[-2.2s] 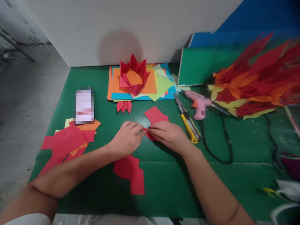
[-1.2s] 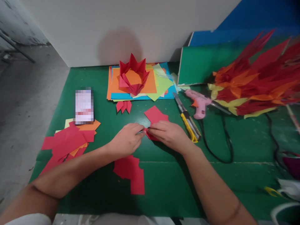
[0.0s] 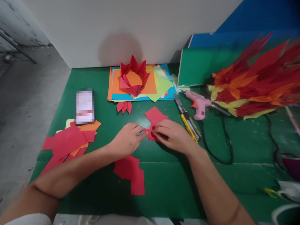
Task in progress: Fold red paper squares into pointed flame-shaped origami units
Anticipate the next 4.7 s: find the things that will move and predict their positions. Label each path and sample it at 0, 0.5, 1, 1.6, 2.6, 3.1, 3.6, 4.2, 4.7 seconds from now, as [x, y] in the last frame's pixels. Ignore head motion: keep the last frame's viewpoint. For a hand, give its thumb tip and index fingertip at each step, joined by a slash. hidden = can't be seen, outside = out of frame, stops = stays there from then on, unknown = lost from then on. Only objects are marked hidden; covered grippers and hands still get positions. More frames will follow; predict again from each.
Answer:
left hand: [141, 139]/[146, 135] [141, 138]/[147, 135] [141, 139]/[147, 135] [142, 136]/[146, 134] [144, 132]/[144, 132] [152, 120]/[149, 123] [153, 118]/[150, 120] [153, 122]/[147, 121] [153, 124]/[150, 122]
right hand: [155, 133]/[153, 136] [152, 134]/[150, 135] [153, 133]/[149, 135] [163, 129]/[156, 134] [150, 131]/[149, 132] [153, 126]/[153, 126] [154, 125]/[156, 128] stops

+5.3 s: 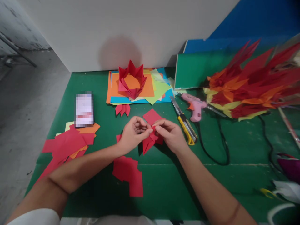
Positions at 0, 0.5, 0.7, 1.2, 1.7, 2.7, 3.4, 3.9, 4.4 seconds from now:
left hand: [154, 130]/[143, 126] [152, 131]/[144, 129] [152, 132]/[145, 131] [154, 132]/[153, 132] [154, 131]/[147, 130] [154, 131]/[143, 130] [156, 133]/[145, 133] [156, 133]/[144, 131] [151, 127]/[143, 123]

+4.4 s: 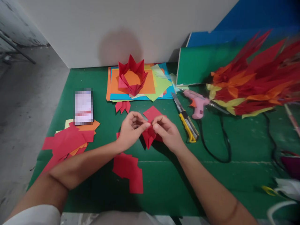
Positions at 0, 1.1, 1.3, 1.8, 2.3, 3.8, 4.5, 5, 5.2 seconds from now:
folded red paper unit: [149, 136] [153, 133] [153, 132] [152, 128] [150, 125] [151, 126] [147, 126] stops
left hand: [151, 124]/[143, 120] [151, 122]/[146, 121] [152, 125]/[147, 124] [151, 123]/[145, 125] [151, 120]/[145, 122] [150, 119]/[147, 120] [146, 118]/[145, 121] stops
right hand: [152, 125]/[154, 127] [152, 125]/[154, 125] [154, 124]/[154, 125] [153, 126]/[149, 126] [155, 127]/[146, 123] [154, 123]/[153, 124] [149, 126]/[149, 126] [151, 126]/[150, 121] [150, 128]/[151, 124]

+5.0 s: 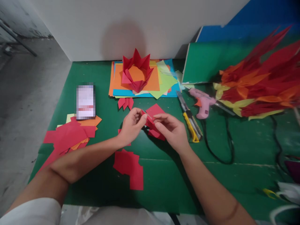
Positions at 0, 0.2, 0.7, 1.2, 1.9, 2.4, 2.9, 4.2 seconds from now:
folded red paper unit: [150, 122] [151, 122] [153, 123] [153, 124] [151, 124] [149, 123] [153, 121] [158, 121]
right hand: [154, 123]/[154, 119] [153, 125]/[154, 121] [160, 121]/[159, 122] [158, 124]/[157, 122] [152, 125]/[154, 127] [151, 124]/[154, 129] [157, 120]/[155, 123] [156, 123]/[154, 123]

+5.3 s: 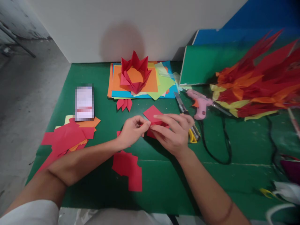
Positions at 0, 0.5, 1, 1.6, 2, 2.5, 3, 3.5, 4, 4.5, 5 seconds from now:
folded red paper unit: [156, 124] [155, 125] [154, 125] [153, 125] [153, 124] [152, 125] [153, 129] [154, 135] [155, 136] [154, 136] [150, 137]
left hand: [155, 121]/[146, 127] [155, 126]/[154, 128] [154, 126]/[154, 125] [154, 122]/[149, 125] [152, 119]/[147, 123] [153, 121]/[145, 125] [154, 121]/[151, 123] [157, 125]/[152, 127] [155, 126]/[151, 126] [154, 124]/[150, 127] [151, 127]/[148, 127]
right hand: [152, 127]/[150, 128] [155, 126]/[157, 128] [156, 124]/[156, 125] [152, 125]/[156, 126] [155, 124]/[157, 125] [154, 124]/[153, 122] [154, 124]/[155, 120] [154, 124]/[156, 124] [154, 124]/[157, 125] [153, 123]/[155, 124] [153, 124]/[153, 126]

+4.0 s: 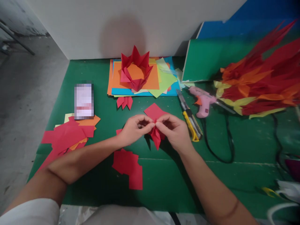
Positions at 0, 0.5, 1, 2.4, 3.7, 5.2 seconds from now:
folded red paper unit: [156, 135] [155, 134] [151, 136] [148, 139] [152, 135] [144, 112]
left hand: [156, 125]/[152, 124] [155, 122]/[151, 125] [152, 125]/[149, 125] [150, 131]/[147, 130] [155, 127]/[152, 130] [151, 114]/[142, 109]

